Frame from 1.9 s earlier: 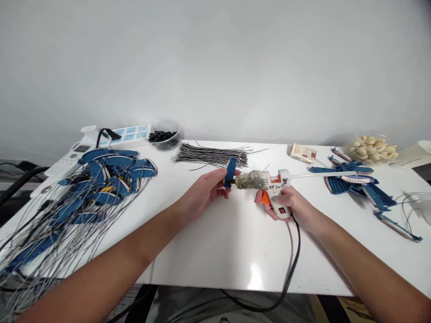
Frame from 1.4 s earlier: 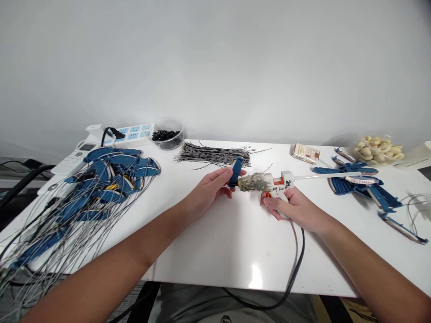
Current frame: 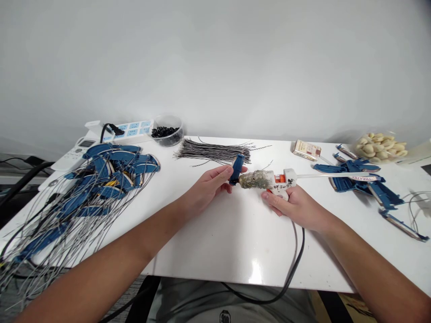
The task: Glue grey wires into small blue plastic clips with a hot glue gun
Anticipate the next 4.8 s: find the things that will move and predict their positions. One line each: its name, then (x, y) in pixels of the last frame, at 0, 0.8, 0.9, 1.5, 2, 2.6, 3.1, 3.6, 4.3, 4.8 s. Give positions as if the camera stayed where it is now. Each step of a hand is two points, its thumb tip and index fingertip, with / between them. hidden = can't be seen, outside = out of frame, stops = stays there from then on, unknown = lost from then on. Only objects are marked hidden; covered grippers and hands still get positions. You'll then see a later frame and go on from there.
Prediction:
small blue plastic clip: (236, 170) (236, 169) (236, 169) (231, 166) (232, 167) (236, 168) (237, 169) (231, 167) stops
white hot glue gun: (274, 183) (276, 182) (276, 182) (279, 178) (281, 179) (277, 181) (279, 181) (280, 178) (282, 174) (286, 179)
left hand: (234, 167)/(245, 171) (234, 167)/(245, 170) (234, 167)/(245, 171) (229, 162)/(240, 166) (229, 162)/(240, 167) (234, 167)/(244, 170) (235, 168)/(245, 170) (230, 164)/(240, 168) stops
right hand: (262, 194)/(280, 211) (262, 194)/(280, 211) (263, 193)/(281, 211) (266, 188)/(282, 211) (266, 191)/(284, 212) (264, 192)/(284, 212) (263, 192)/(284, 212) (274, 189)/(270, 201) (284, 199)/(265, 188) (270, 191)/(274, 204)

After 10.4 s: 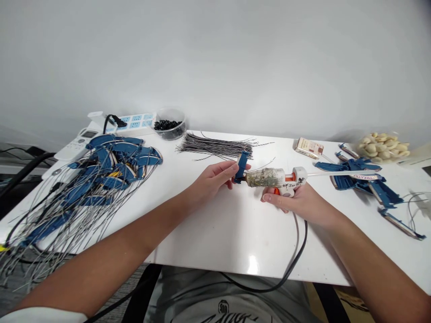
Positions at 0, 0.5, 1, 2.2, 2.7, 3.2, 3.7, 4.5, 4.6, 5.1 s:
right hand: (263, 196)/(266, 195) (264, 195)/(271, 199) (268, 197)/(275, 201) (269, 197)/(275, 200) (264, 196)/(268, 197) (264, 196)/(269, 196) (269, 197)/(278, 202) (272, 197)/(277, 200) (271, 195)/(274, 196) (269, 192)/(268, 192)

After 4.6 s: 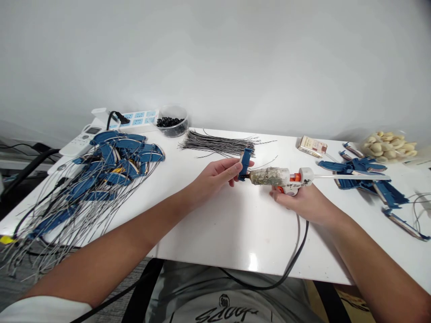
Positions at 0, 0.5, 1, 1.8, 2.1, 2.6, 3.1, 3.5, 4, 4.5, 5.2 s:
small blue plastic clip: (245, 165) (244, 162) (243, 161) (240, 159) (240, 158) (217, 138) (211, 133) (211, 135) (217, 137) (242, 161) (245, 161)
white hot glue gun: (287, 179) (285, 181) (286, 180) (289, 176) (307, 162) (299, 191) (289, 209) stops
thin grey wire: hidden hidden hidden hidden (241, 170) (241, 170) (241, 170) (224, 168) (247, 149) (273, 164) (260, 177)
left hand: (243, 165)/(253, 163) (242, 164)/(251, 163) (241, 162)/(251, 161) (240, 161)/(248, 162) (238, 159)/(247, 160) (214, 137)/(224, 139) (207, 131)/(219, 134) (208, 132)/(220, 134) (213, 135)/(226, 138) (240, 162)/(252, 160) (244, 174)/(254, 159)
right hand: (273, 193)/(276, 194) (271, 190)/(270, 190) (270, 191)/(270, 189) (269, 186)/(267, 177) (285, 173)/(283, 177) (290, 191)/(291, 210) (264, 168)/(268, 175) (227, 171)/(228, 169) (249, 143)/(252, 146) (283, 161)/(290, 179) (268, 180)/(269, 190)

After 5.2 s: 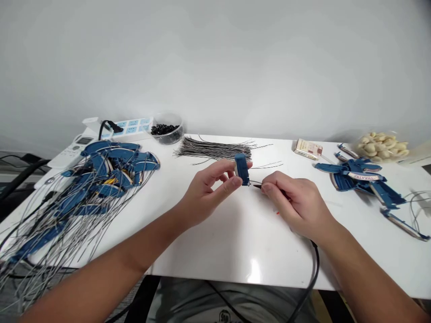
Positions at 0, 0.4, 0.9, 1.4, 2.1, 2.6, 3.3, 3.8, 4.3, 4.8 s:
small blue plastic clip: (242, 169) (244, 173) (245, 174) (245, 174) (247, 176) (248, 180) (243, 173) (244, 173) (242, 171) (241, 177)
thin grey wire: (258, 184) (256, 185) (257, 185) (257, 186) (254, 190) (252, 195) (250, 190) (251, 189) (253, 187) (256, 188)
left hand: (241, 183)/(250, 166) (243, 186)/(254, 167) (243, 188)/(253, 169) (244, 188)/(254, 169) (246, 189)/(254, 175) (248, 191)/(255, 179) (247, 185)/(246, 179) (250, 188)/(249, 176) (247, 189)/(249, 171) (247, 196)/(248, 172)
right hand: (266, 187)/(267, 197) (264, 188)/(264, 199) (264, 189)/(268, 203) (264, 192)/(271, 205) (262, 195)/(270, 208) (253, 201)/(263, 208) (249, 197)/(251, 194) (251, 194)/(254, 194) (253, 191)/(257, 190) (255, 190)/(261, 190)

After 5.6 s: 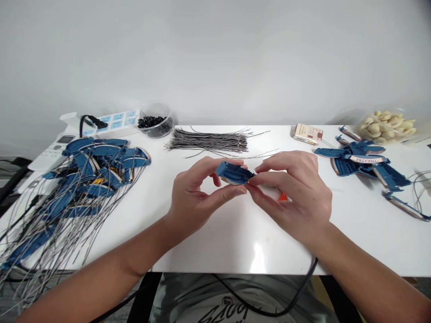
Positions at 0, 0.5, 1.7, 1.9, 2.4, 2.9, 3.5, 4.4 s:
small blue plastic clip: (234, 173) (234, 178) (235, 178) (234, 170) (234, 171) (248, 172) (259, 193) (259, 195)
thin grey wire: (253, 177) (254, 176) (259, 173) (268, 156) (274, 168) stops
left hand: (244, 193)/(241, 164) (244, 196)/(241, 168) (246, 195)/(244, 169) (242, 188)/(242, 164) (236, 168)/(245, 173) (243, 182)/(247, 170) (247, 190)/(252, 189) (249, 193)/(251, 187)
right hand: (253, 182)/(255, 184) (256, 180)/(254, 183) (263, 179)/(265, 182) (274, 161)/(275, 161) (273, 153)/(269, 148) (257, 169)/(259, 176) (267, 184)/(258, 180) (260, 182)/(249, 185)

